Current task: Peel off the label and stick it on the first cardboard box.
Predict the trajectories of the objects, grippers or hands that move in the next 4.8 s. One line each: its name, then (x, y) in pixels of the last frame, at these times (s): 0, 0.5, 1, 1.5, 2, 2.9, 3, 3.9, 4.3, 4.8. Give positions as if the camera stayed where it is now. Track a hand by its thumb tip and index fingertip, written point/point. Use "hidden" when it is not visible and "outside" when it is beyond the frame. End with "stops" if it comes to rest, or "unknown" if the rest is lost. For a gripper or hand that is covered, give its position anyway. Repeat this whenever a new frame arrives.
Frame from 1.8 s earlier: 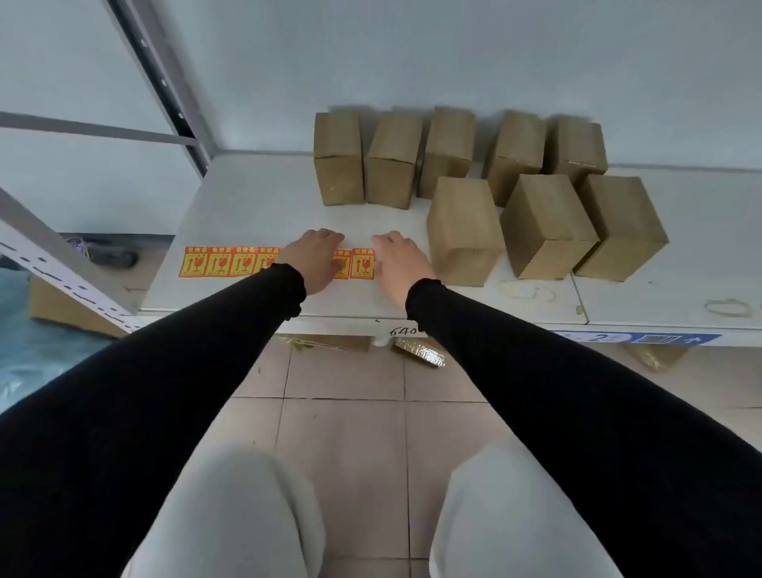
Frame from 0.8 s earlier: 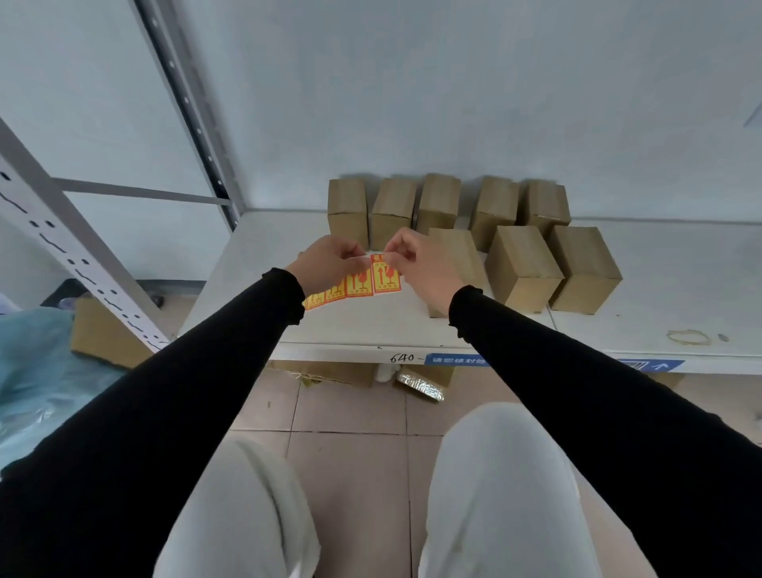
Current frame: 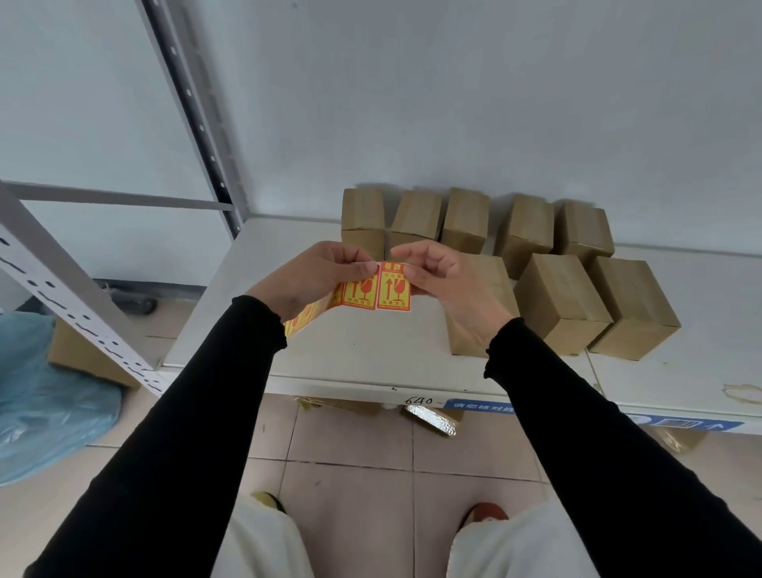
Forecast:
strip of yellow fragile labels on white backing: (312, 310) (306, 311) (294, 307) stops
yellow and red fragile label: (394, 287) (386, 291) (393, 289) (392, 263) (380, 224) (366, 193) (367, 196) (368, 206) stops
yellow and red fragile label: (361, 288) (351, 291) (350, 318) (351, 327) stops
left hand: (377, 267)/(378, 280) (367, 270)/(368, 283) (363, 292)/(359, 299) (381, 264)/(375, 273) (373, 232)/(373, 242) (356, 198)/(355, 208) (354, 203)/(355, 212) (359, 208)/(353, 215) (356, 210)/(350, 214) (334, 250)/(338, 241)
right hand: (406, 267)/(396, 260) (398, 270)/(395, 270) (407, 266)/(401, 272) (406, 242)/(396, 249) (396, 201)/(395, 210) (375, 175)/(376, 179) (374, 179)/(376, 183) (373, 194)/(377, 195) (380, 195)/(380, 191) (382, 227)/(378, 223)

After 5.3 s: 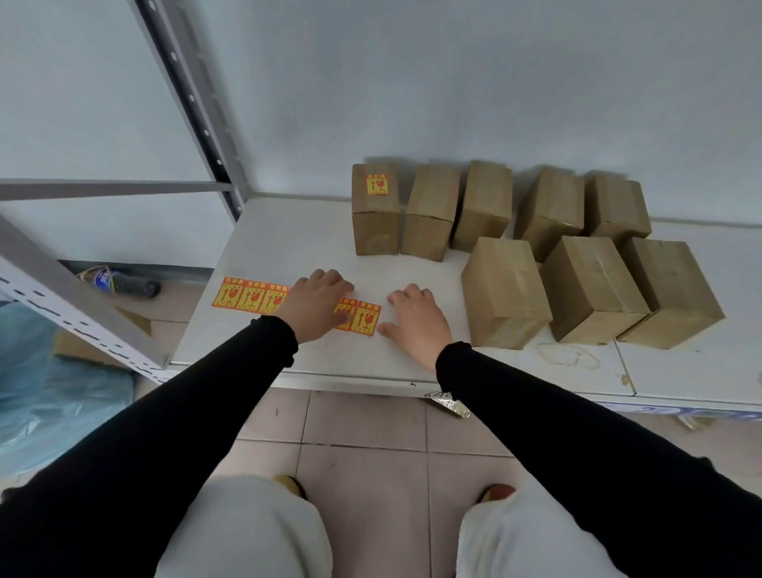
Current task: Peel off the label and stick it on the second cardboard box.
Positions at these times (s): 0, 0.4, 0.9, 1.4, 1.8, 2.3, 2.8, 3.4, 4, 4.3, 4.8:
strip of yellow fragile labels on white backing: (283, 301) (330, 316) (371, 298) (374, 298) (333, 302) (357, 301) stops
yellow and red fragile label: (366, 318) (380, 301) (429, 279) (432, 277) (428, 277) (445, 257) (448, 194) (439, 184) stops
yellow and red fragile label: (345, 315) (355, 307) (396, 286) (399, 285) (366, 304) stops
yellow and red fragile label: (325, 313) (331, 317) (368, 301) (372, 301) hidden hidden hidden hidden hidden hidden hidden
yellow and red fragile label: (314, 304) (327, 306) (347, 310) (352, 310) (339, 305) (325, 299) stops
left hand: (351, 313)/(351, 285) (362, 297)/(359, 290) (408, 265)/(411, 274) (412, 264)/(415, 273) (377, 279)/(378, 283) (426, 255)/(424, 267) (436, 201)/(434, 218) (424, 186)/(421, 203) (422, 188)/(417, 199) stops
right hand: (378, 321)/(390, 298) (405, 281)/(402, 283) (457, 256)/(457, 255) (438, 256)/(448, 262) (439, 260)/(445, 268) (458, 243)/(462, 248) (465, 177)/(464, 186) (451, 169)/(451, 176) (450, 174)/(448, 179) (451, 175)/(448, 179) (452, 176)/(455, 168)

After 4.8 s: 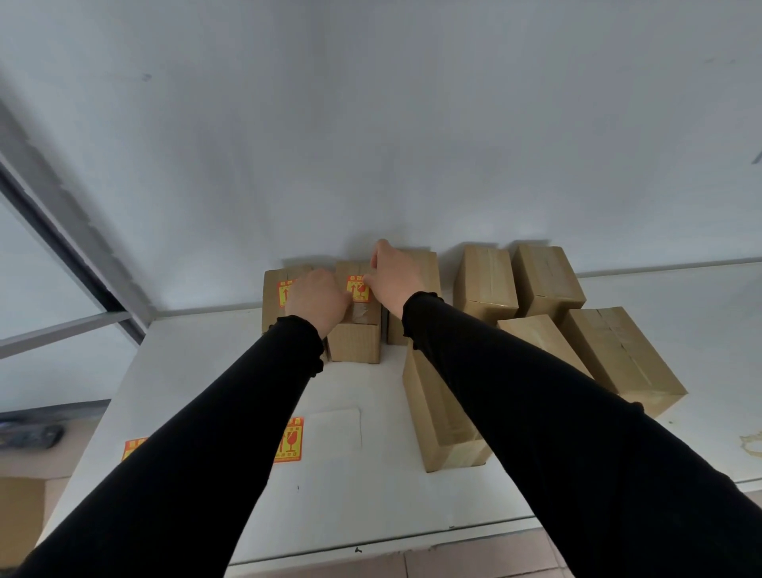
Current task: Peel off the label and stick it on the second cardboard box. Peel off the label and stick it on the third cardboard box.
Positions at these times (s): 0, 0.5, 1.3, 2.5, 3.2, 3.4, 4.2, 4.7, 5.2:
strip of yellow fragile labels on white backing: (285, 440) (285, 440) (285, 440) (255, 449) (244, 468) (237, 459) (189, 464) stops
yellow and red fragile label: (290, 440) (290, 440) (290, 440) (287, 422) (302, 423) (306, 415) (357, 367) (419, 288) (422, 270)
yellow and red fragile label: hidden hidden (249, 462) (244, 454) (254, 453) (246, 444) hidden hidden hidden
left hand: (342, 291)/(331, 306) (343, 288)/(351, 284) (281, 376)/(288, 361) (265, 412)/(269, 413) (280, 406)/(283, 410) (262, 401)/(262, 414) (332, 378)/(330, 390) (401, 299)/(400, 310) (403, 285)/(407, 292)
right hand: (374, 271)/(375, 262) (367, 281)/(367, 282) (350, 370)/(339, 368) (334, 393)/(324, 373) (311, 393)/(316, 404) (319, 388)/(325, 400) (374, 347)/(375, 353) (436, 269)/(437, 275) (435, 254)/(435, 259)

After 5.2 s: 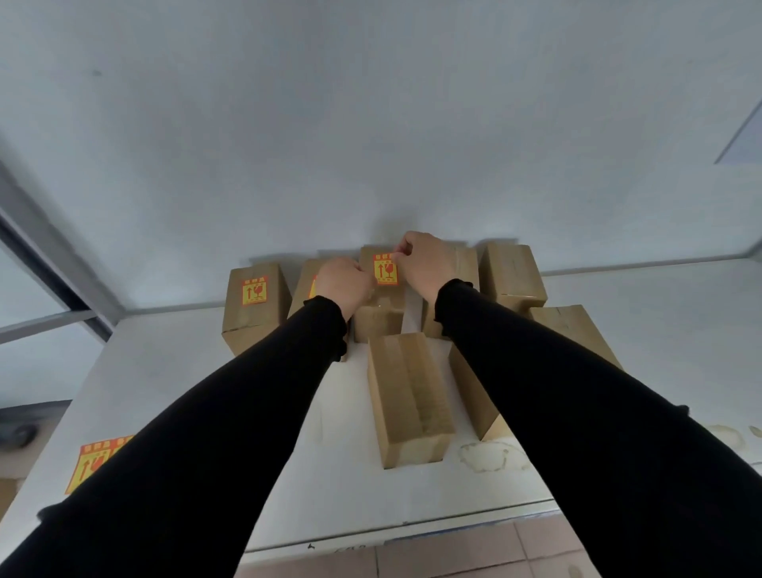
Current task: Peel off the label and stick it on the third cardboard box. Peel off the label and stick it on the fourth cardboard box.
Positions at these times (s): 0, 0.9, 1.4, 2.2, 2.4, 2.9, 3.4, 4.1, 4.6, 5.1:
strip of yellow fragile labels on white backing: (105, 459) (105, 459) (105, 459) (105, 459) (105, 459) (105, 459) (105, 459) (197, 458) (192, 468) (188, 453)
yellow and red fragile label: hidden hidden hidden (216, 450) (216, 450) (216, 450) (216, 450) (230, 433) (255, 420) (260, 413)
yellow and red fragile label: (155, 479) (155, 479) (155, 479) (155, 479) (155, 479) hidden hidden (187, 456) (214, 441) (213, 432)
left hand: (366, 284)/(370, 291) (360, 290)/(369, 300) (363, 295)/(369, 298) (320, 311)/(326, 303) (241, 367)/(251, 348) (188, 438)/(198, 415) (206, 447)/(203, 425) (216, 438)/(212, 436) (240, 424)/(243, 415) (231, 412)/(239, 405)
right hand: (399, 253)/(400, 258) (393, 260)/(391, 266) (392, 262)/(397, 255) (381, 286)/(372, 277) (334, 337)/(326, 332) (250, 432)/(245, 414) (265, 432)/(266, 418) (276, 395)/(273, 374) (268, 393)/(269, 385) (279, 387)/(286, 396)

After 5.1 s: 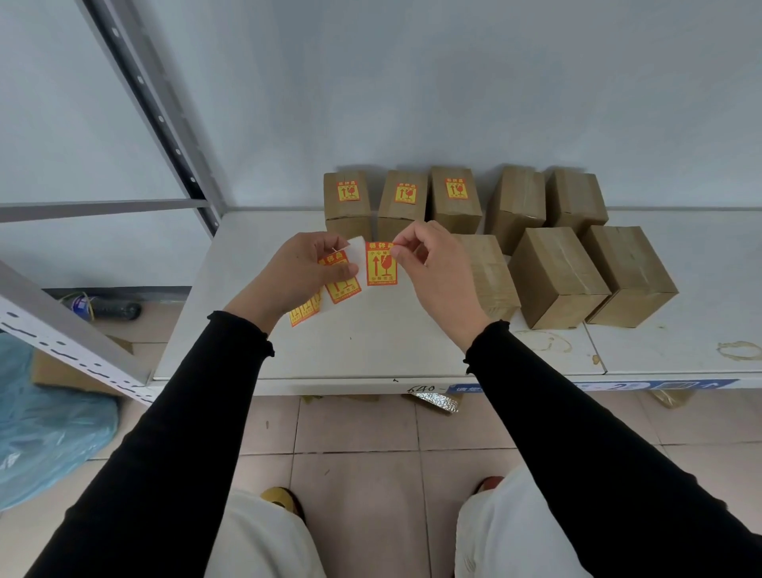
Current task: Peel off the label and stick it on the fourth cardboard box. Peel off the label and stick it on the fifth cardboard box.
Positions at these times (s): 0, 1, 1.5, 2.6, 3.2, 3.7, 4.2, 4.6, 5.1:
strip of yellow fragile labels on white backing: (342, 274) (310, 299) stops
yellow and red fragile label: (381, 263) (415, 247) (505, 197) (525, 190) (519, 191) stops
yellow and red fragile label: (341, 278) (310, 304) stops
left hand: (358, 261)/(361, 259) (398, 256)/(395, 269) (485, 209)/(480, 221) (506, 198)/(508, 203) (507, 199)/(508, 205) (502, 204)/(507, 201) (474, 193)/(477, 181) (352, 262)/(359, 241) (282, 308)/(281, 288)
right hand: (394, 248)/(399, 254) (431, 233)/(430, 239) (520, 184)/(522, 183) (540, 177)/(537, 181) (532, 180)/(530, 181) (533, 179)/(531, 181) (527, 183)/(516, 179) (414, 251)/(408, 240) (326, 300)/(319, 288)

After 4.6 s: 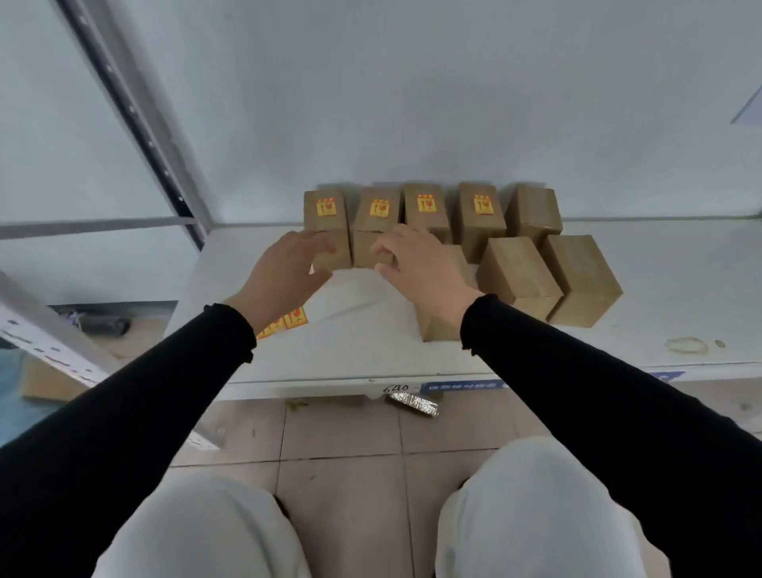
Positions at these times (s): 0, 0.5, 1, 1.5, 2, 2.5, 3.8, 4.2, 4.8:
strip of yellow fragile labels on white backing: (300, 316) (300, 316) (277, 316) (276, 321) (273, 327) (257, 330) hidden hidden hidden
yellow and red fragile label: (295, 317) (295, 317) (293, 318) (298, 321) (305, 315) (387, 253) (543, 199) (538, 203) (536, 206)
left hand: (327, 270)/(333, 251) (265, 316)/(264, 297) (271, 324)/(266, 310) (275, 319)/(283, 312) (274, 314)/(288, 311) (370, 264)/(366, 274) (525, 205)/(526, 212) stops
right hand: (382, 259)/(377, 249) (306, 308)/(299, 296) (301, 314)/(299, 301) (306, 308)/(307, 304) (315, 299)/(317, 305) (401, 237)/(400, 244) (559, 187)/(555, 190) (554, 191)/(552, 195) (554, 193)/(549, 196)

